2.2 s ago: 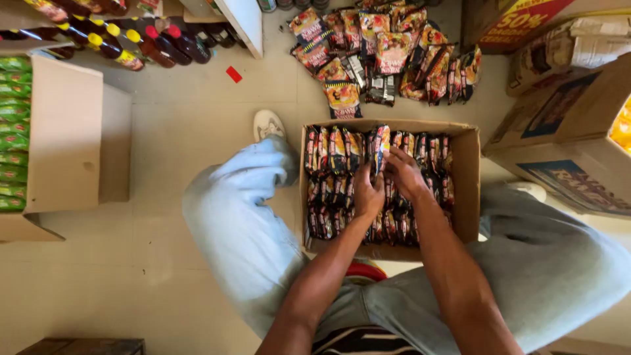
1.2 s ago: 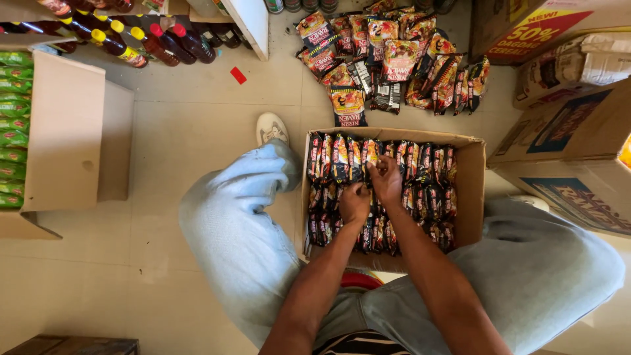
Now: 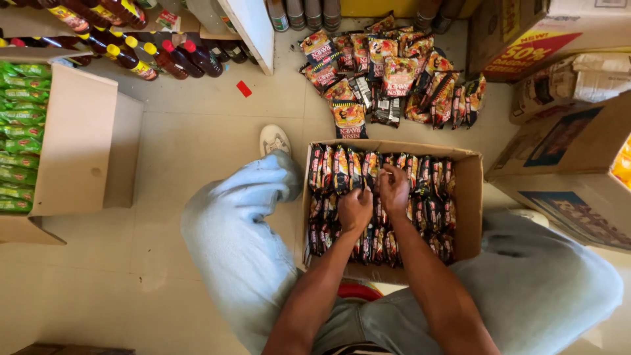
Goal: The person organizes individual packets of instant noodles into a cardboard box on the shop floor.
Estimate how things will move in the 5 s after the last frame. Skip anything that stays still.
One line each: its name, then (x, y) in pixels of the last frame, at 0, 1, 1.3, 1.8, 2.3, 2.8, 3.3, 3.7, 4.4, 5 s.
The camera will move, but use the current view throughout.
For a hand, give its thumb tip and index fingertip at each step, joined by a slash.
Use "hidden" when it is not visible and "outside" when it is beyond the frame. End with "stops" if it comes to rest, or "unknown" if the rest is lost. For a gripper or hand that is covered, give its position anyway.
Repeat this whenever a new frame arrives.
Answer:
instant ramen packet: (349, 119) (346, 144) (346, 142) (360, 99) (382, 125) (395, 180) (387, 174) (387, 173) (381, 175) (378, 174)
left hand: (368, 188)/(364, 200) (342, 144)/(335, 150) (348, 143)/(346, 141) (365, 110)/(362, 103) (385, 144)/(377, 136) (396, 207)/(388, 195) (393, 203)/(375, 186) (381, 206)/(378, 212) (378, 202)/(380, 210) (388, 200)/(384, 214)
right hand: (382, 171)/(383, 168) (359, 145)/(363, 141) (353, 134)/(362, 136) (386, 90)/(377, 100) (395, 130)/(409, 119) (402, 186)/(404, 177) (389, 184)/(392, 178) (388, 183)/(392, 177) (382, 189)/(386, 177) (392, 184)/(392, 178)

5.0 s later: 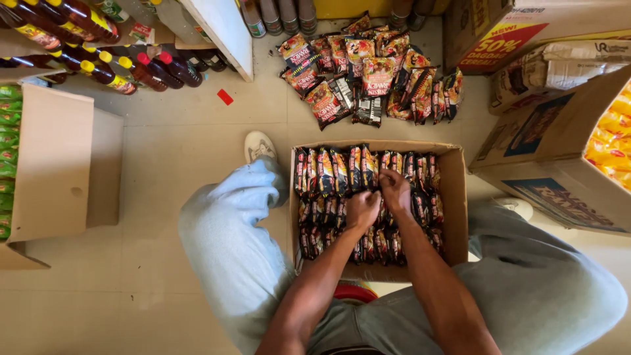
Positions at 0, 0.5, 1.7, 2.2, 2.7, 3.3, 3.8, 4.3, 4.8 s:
instant ramen packet: (324, 104) (324, 104) (333, 113) (359, 114) (396, 146) (394, 167) (378, 162) stops
left hand: (379, 192)/(376, 207) (322, 117)/(320, 117) (330, 106)/(328, 109) (354, 107)/(356, 104) (395, 147)/(394, 159) (402, 189)/(386, 173) (382, 193)/(370, 184) stops
right hand: (383, 176)/(382, 170) (372, 133)/(370, 129) (339, 110)/(344, 116) (371, 120)/(381, 113) (393, 164)/(401, 147) (401, 178)/(400, 169) (380, 170)/(386, 165) (378, 167)/(387, 162) (374, 173)/(382, 164)

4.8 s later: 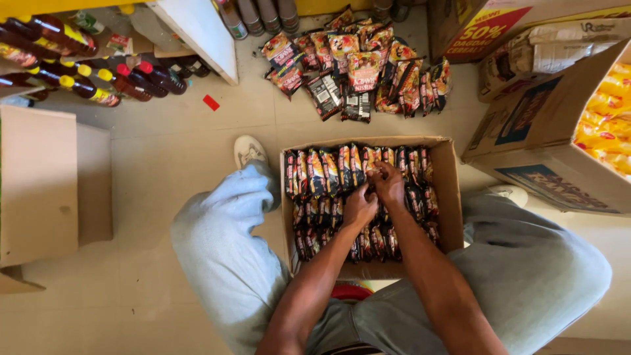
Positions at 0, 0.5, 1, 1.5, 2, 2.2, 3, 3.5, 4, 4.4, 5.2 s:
instant ramen packet: (410, 88) (410, 88) (410, 88) (391, 99) (404, 121) (403, 146) (383, 159) (384, 157) (386, 156) (388, 163) (388, 163)
left hand: (375, 193)/(366, 182) (380, 154)/(380, 154) (372, 134)/(374, 132) (392, 129)/(364, 102) (400, 133)/(396, 138) (402, 160)/(390, 163) (387, 188)/(371, 172) (384, 192)/(372, 171) (387, 188)/(378, 172) (381, 185)/(378, 177) (353, 121)/(349, 112)
right hand: (370, 172)/(377, 163) (410, 136)/(413, 131) (381, 130)/(385, 113) (404, 101)/(398, 97) (416, 127)/(419, 120) (413, 151)/(412, 147) (382, 170)/(388, 162) (380, 169)/(389, 164) (388, 166)/(394, 161) (395, 166)/(397, 161) (394, 118)/(393, 113)

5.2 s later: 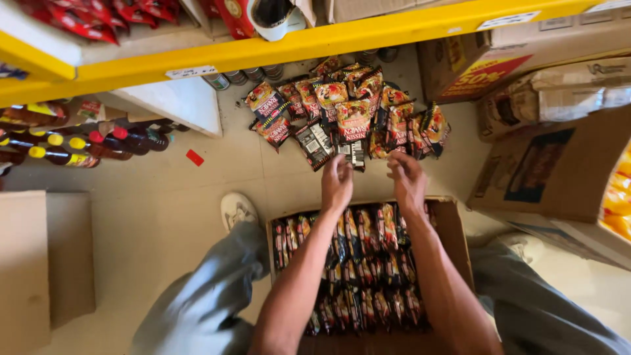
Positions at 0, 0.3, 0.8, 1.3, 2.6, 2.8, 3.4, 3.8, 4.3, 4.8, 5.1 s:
instant ramen packet: (353, 120) (353, 120) (338, 127) (357, 139) (415, 215) (412, 216) (411, 220) (411, 215) (412, 222) stops
left hand: (349, 164)/(344, 153) (346, 150)/(330, 138) (345, 150)/(335, 143) (359, 153)/(348, 149) (416, 241)/(399, 216) (409, 242)/(393, 219) (406, 241)/(393, 222) (403, 242)/(401, 237) (389, 244)/(388, 240) (343, 164)/(341, 157) (343, 153)/(338, 146)
right hand: (393, 162)/(393, 155) (365, 150)/(369, 141) (356, 152)/(355, 143) (365, 157)/(368, 142) (406, 208)/(410, 208) (404, 209)/(411, 207) (410, 214)/(421, 207) (412, 216)/(417, 212) (421, 215)/(422, 211) (405, 175)/(405, 167) (368, 154)/(368, 149)

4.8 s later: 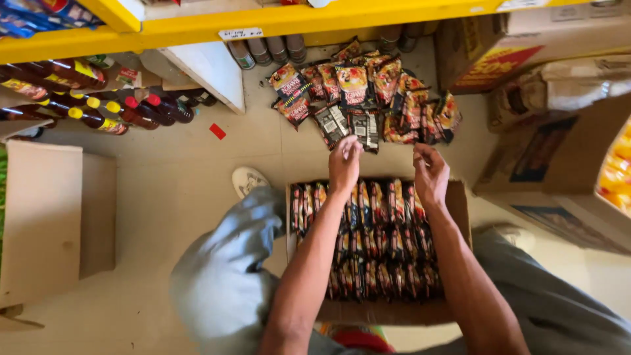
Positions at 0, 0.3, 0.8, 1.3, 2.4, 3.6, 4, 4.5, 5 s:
black-backed instant ramen packet: (365, 130) (365, 130) (364, 126) (386, 115) (462, 200) (433, 196) (433, 196) (438, 201) hidden
left hand: (358, 141)/(356, 135) (357, 138)/(351, 131) (358, 144)/(354, 141) (373, 134)/(372, 137) (434, 205)/(420, 187) (430, 231)/(423, 208) (428, 231)/(420, 209) (429, 227)/(422, 218) (369, 190)/(370, 188)
right hand: (416, 154)/(417, 147) (380, 139)/(380, 135) (367, 145)/(371, 144) (393, 129)/(391, 127) (462, 204)/(469, 189) (421, 202)/(430, 199) (427, 198)/(433, 196) (431, 198)/(437, 193) (388, 179)/(391, 177)

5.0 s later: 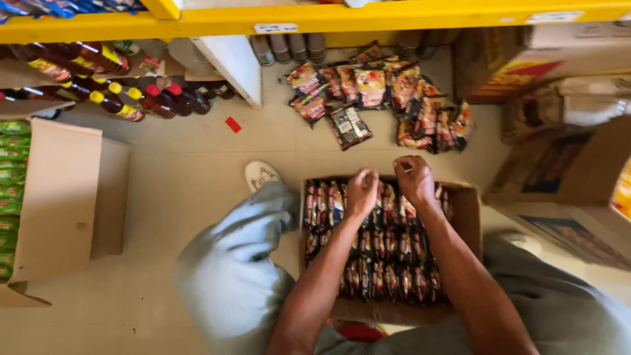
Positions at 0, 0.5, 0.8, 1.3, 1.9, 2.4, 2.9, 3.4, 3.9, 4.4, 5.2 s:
black-backed instant ramen packet: (349, 127) (346, 126) (346, 130) (348, 133) (373, 140) (450, 184) (449, 194) (439, 185) (438, 185) (440, 188) hidden
left hand: (377, 173)/(378, 172) (341, 139)/(335, 142) (347, 144)/(337, 146) (343, 131)/(334, 135) (363, 129)/(362, 127) (440, 170)/(436, 167) (442, 212)/(436, 199) (433, 210)/(423, 195) (429, 209)/(421, 197) (422, 205)/(418, 200) (313, 147)/(314, 146)
right hand: (396, 163)/(398, 161) (365, 137)/(367, 134) (358, 140)/(367, 126) (352, 131)/(353, 133) (376, 137)/(379, 134) (463, 183)/(462, 185) (444, 195)/(455, 200) (431, 192)/(440, 186) (431, 194)/(447, 183) (428, 192)/(439, 178) (358, 163)/(358, 147)

